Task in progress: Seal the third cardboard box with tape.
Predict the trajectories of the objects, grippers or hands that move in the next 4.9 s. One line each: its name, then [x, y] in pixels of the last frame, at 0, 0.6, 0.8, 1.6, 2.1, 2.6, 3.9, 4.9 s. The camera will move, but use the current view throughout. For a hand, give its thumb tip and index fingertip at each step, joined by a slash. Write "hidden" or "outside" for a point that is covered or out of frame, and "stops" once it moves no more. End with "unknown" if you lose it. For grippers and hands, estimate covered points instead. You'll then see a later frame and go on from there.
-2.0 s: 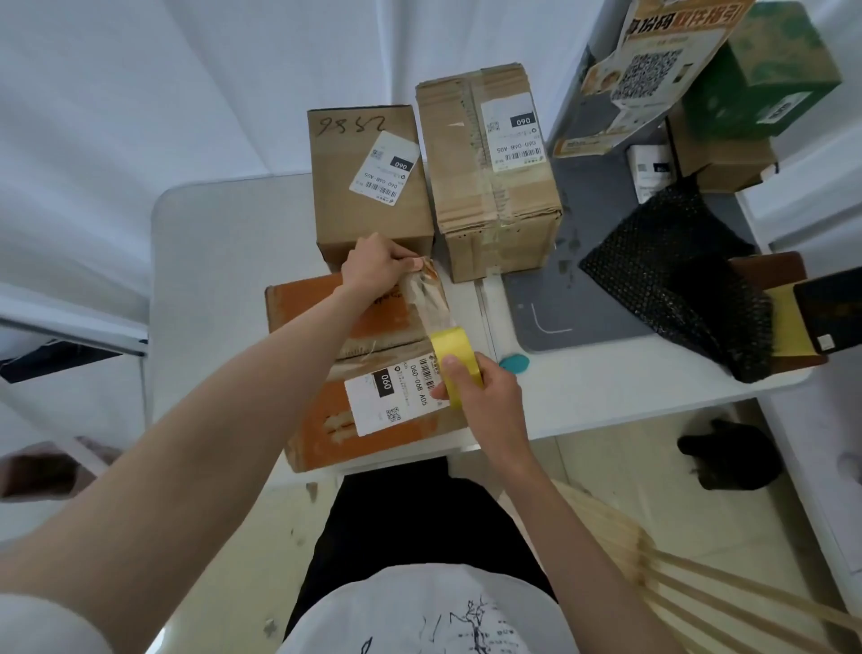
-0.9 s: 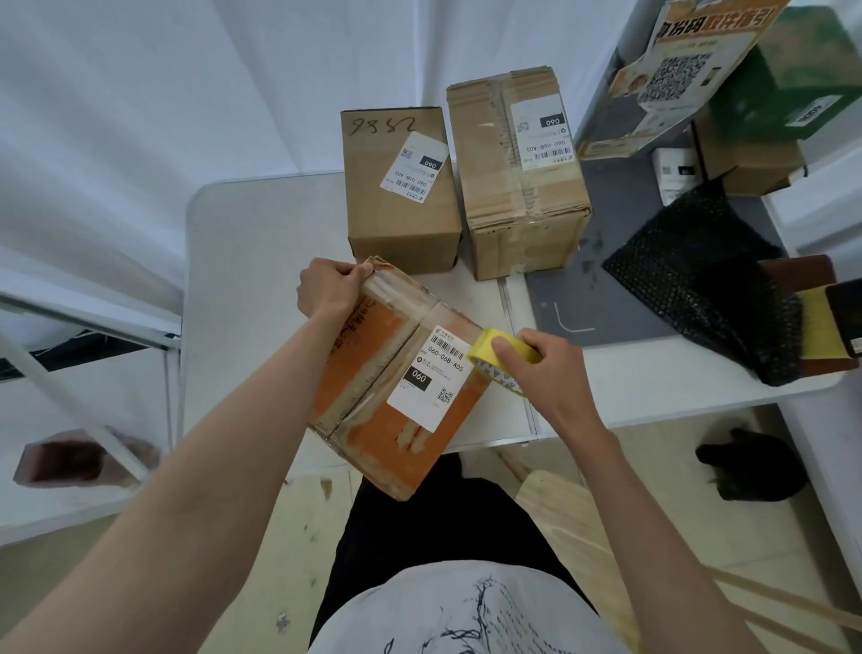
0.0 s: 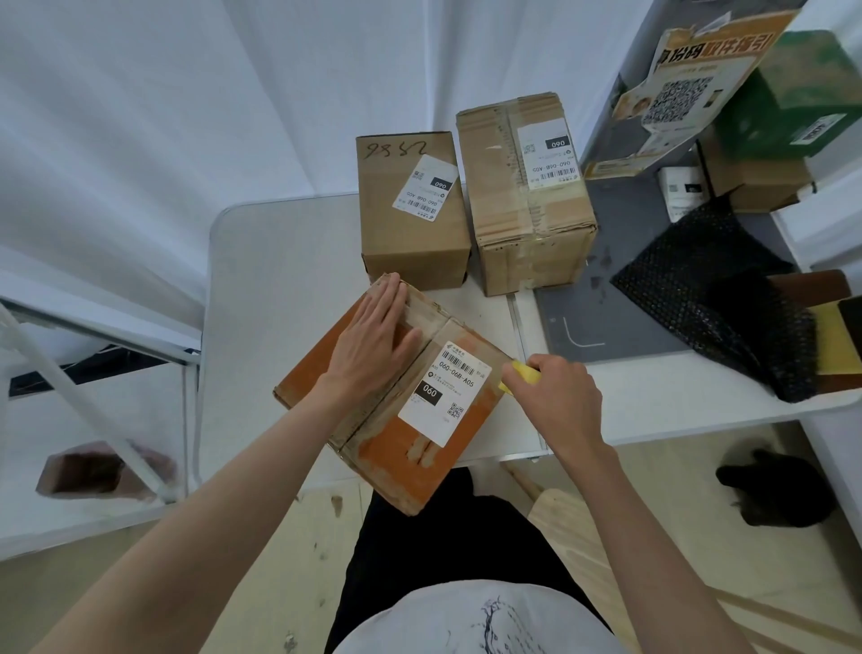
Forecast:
orange cardboard box: [395, 391] [395, 392] [394, 392] [396, 390] [399, 392] [399, 390] [404, 390] [410, 368]
yellow tape roll: [520, 378] [519, 377] [521, 376] [539, 382] [534, 385] [549, 391] [538, 411] [544, 321]
left hand: [422, 328]/[402, 280] [434, 343]/[411, 287] [443, 356]/[421, 300] [500, 385]/[448, 308] [500, 399]/[448, 308] [499, 398]/[448, 309] [513, 412]/[498, 329] [497, 328]/[464, 267]
right hand: [511, 363]/[529, 393] [508, 361]/[524, 388] [509, 359]/[525, 386] [537, 365]/[549, 395] [531, 360]/[544, 394] [543, 375]/[556, 406] [546, 392]/[546, 409] [554, 319]/[564, 306]

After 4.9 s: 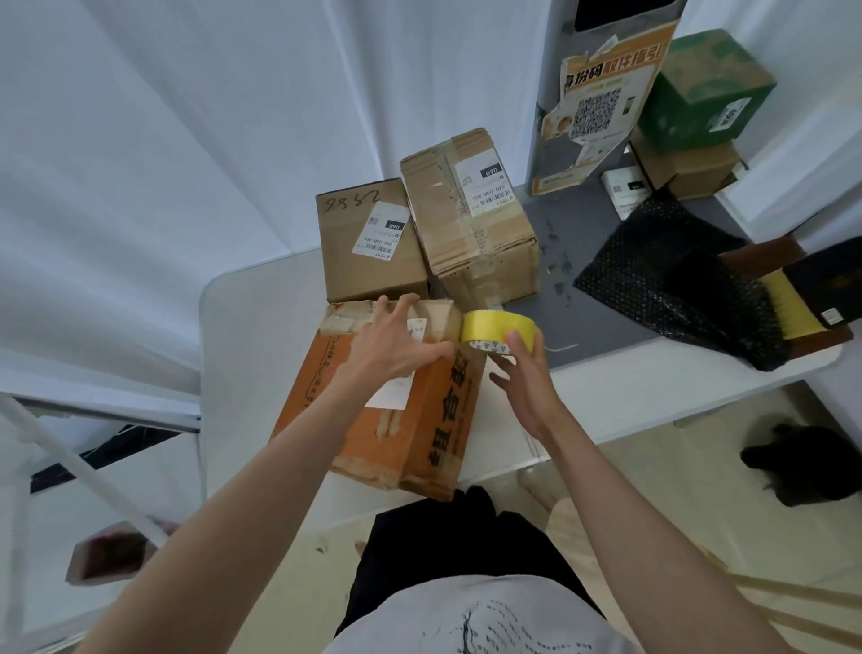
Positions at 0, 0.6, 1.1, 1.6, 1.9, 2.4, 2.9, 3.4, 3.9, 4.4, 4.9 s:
orange cardboard box: [381, 398] [393, 392] [355, 409] [354, 411] [356, 419] [354, 416] [358, 410] [358, 410] [357, 406] stops
yellow tape roll: [497, 333] [363, 275] [308, 297] [334, 290] [337, 289] [357, 284] [362, 284] [380, 277] [378, 279] [414, 279] [413, 279]
left hand: [455, 347]/[419, 297] [343, 309]/[335, 299] [329, 316]/[281, 300] [335, 325]/[268, 298] [350, 331]/[282, 292] [349, 335]/[295, 292] [373, 335]/[303, 290] [402, 335]/[317, 288] [406, 333]/[330, 285] [402, 332]/[342, 284] [405, 328]/[349, 284]
right hand: [500, 330]/[517, 316] [384, 285]/[389, 258] [330, 296]/[333, 264] [356, 288]/[351, 261] [358, 292]/[360, 268] [370, 291]/[383, 278] [383, 284]/[385, 275] [386, 280]/[393, 278] [391, 284]/[398, 283] [414, 289]/[410, 288] [411, 291]/[408, 288]

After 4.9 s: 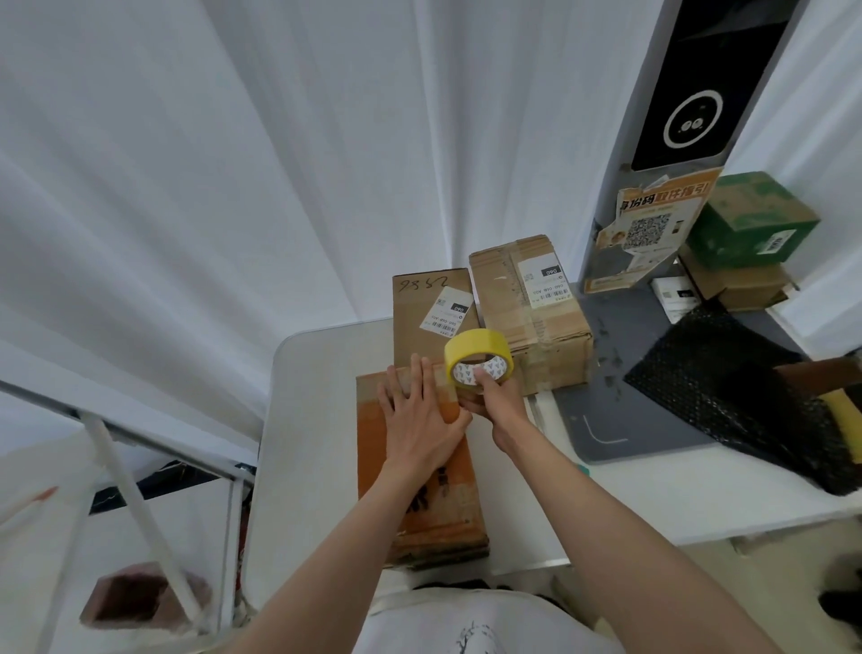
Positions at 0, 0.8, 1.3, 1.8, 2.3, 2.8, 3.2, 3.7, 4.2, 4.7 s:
orange cardboard box: [420, 467] [400, 461] [388, 473] [421, 472] [415, 469] stops
yellow tape roll: [478, 359] [458, 373] [406, 374] [388, 382] [361, 401] [408, 393] [410, 396] [402, 399] [417, 394] [420, 396]
left hand: [469, 403]/[422, 357] [430, 409]/[396, 360] [374, 416]/[351, 369] [370, 410]/[359, 381] [357, 420]/[358, 411] [353, 422]/[341, 393] [370, 423]/[344, 391] [405, 431]/[372, 393] [408, 431]/[379, 391] [409, 434]/[390, 392]
right hand: [476, 369]/[472, 367] [441, 385]/[444, 383] [402, 377]/[396, 388] [402, 381]/[410, 373] [374, 402]/[386, 382] [424, 393]/[420, 382] [427, 401]/[423, 386] [413, 406]/[421, 385] [436, 396]/[433, 383] [437, 394]/[433, 384]

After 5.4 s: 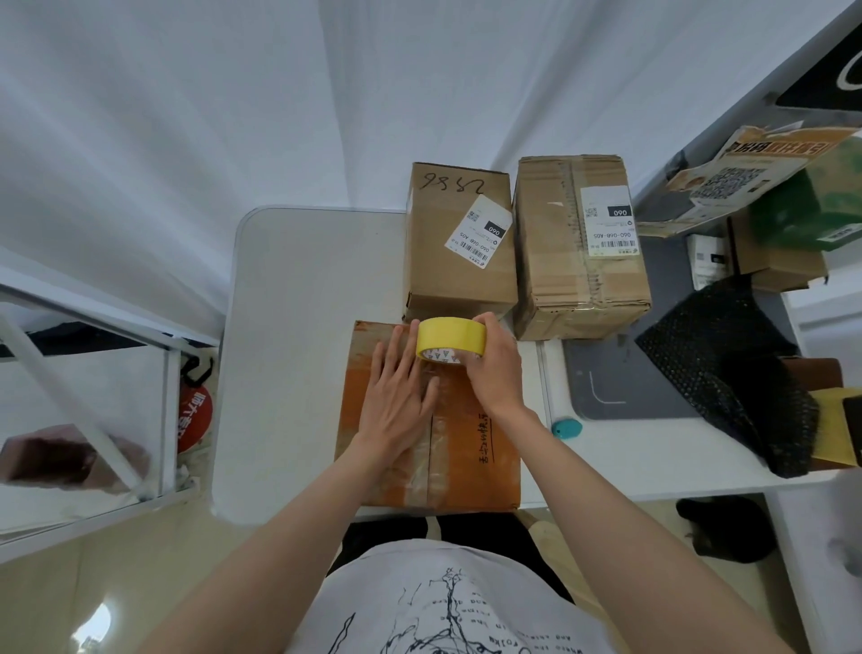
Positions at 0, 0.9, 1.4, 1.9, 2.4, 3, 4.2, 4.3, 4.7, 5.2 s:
yellow tape roll: [450, 340] [472, 345] [466, 342] [467, 346] [524, 348] [537, 349] [541, 354] [546, 356] [547, 364] [539, 368]
left hand: [435, 375]/[425, 330] [439, 377]/[434, 331] [457, 381]/[438, 336] [461, 383]/[444, 333] [459, 382]/[441, 331] [466, 382]/[454, 331] [525, 407]/[492, 338] [525, 407]/[492, 339] [539, 409]/[500, 339] [522, 410]/[495, 344]
right hand: [456, 348]/[468, 330] [490, 342]/[493, 329] [483, 347]/[488, 333] [487, 351]/[491, 332] [547, 355]/[547, 338] [553, 355]/[561, 335] [552, 352]/[555, 339] [556, 355]/[562, 343] [542, 367]/[544, 363] [517, 367]/[489, 373]

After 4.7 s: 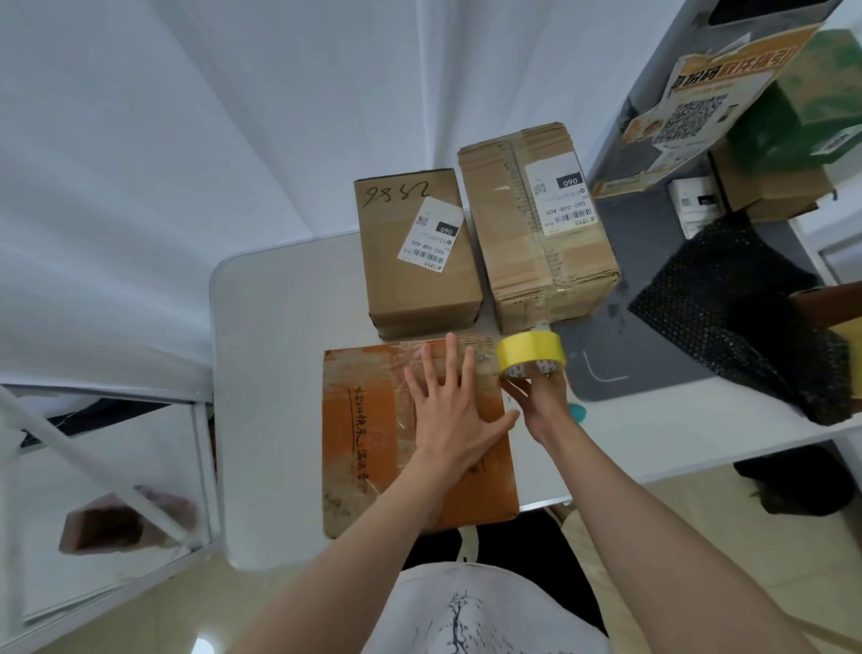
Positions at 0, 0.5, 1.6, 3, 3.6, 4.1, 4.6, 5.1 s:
orange cardboard box: [418, 436] [405, 434] [378, 427] [352, 433] stops
yellow tape roll: [529, 355] [521, 362] [345, 297] [366, 313] [389, 309] [413, 307] [405, 301] [446, 303]
left hand: [518, 408]/[468, 343] [504, 411]/[465, 348] [358, 343]/[341, 307] [359, 355]/[303, 297] [367, 360]/[320, 294] [366, 362]/[328, 296] [366, 362]/[335, 297] [366, 363]/[338, 298]
right hand: [523, 360]/[529, 354] [498, 365]/[471, 376] [360, 302]/[392, 298] [384, 313]/[394, 283] [398, 314]/[412, 277] [441, 308]/[432, 282] [444, 296]/[430, 255] [482, 304]/[475, 267]

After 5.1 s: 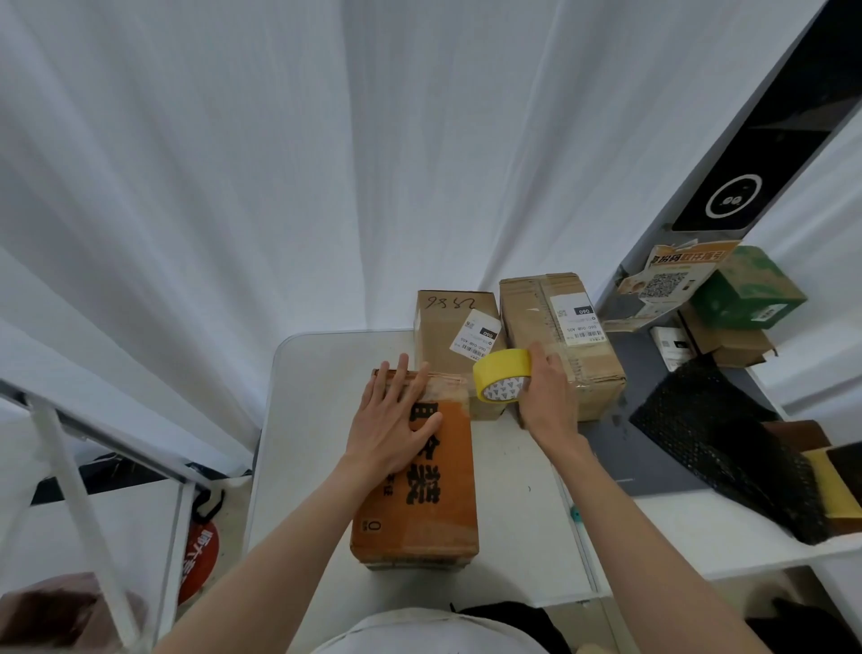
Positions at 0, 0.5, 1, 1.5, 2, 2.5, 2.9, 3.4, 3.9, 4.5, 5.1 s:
orange cardboard box: [416, 472] [418, 468] [418, 469] [419, 467] [427, 465] [435, 475] [444, 491] stops
yellow tape roll: [504, 375] [501, 403] [519, 375] [513, 408] [493, 413] [473, 396] [400, 424] [458, 417] [457, 419] [449, 420] [473, 418]
left hand: [441, 411]/[424, 360] [438, 410]/[429, 364] [441, 412]/[430, 365] [442, 412]/[433, 365] [494, 423]/[442, 372] [438, 416]/[406, 376] [390, 441]/[371, 404] [390, 440]/[371, 404] [436, 453]/[397, 409] [451, 458]/[418, 409] [453, 459]/[421, 408]
right hand: [531, 378]/[528, 350] [521, 408]/[516, 391] [544, 388]/[547, 361] [534, 424]/[533, 401] [483, 420]/[481, 425] [477, 400]/[473, 396] [419, 426]/[425, 406] [481, 417]/[471, 402] [475, 418]/[470, 403] [467, 421]/[463, 402] [485, 414]/[489, 406]

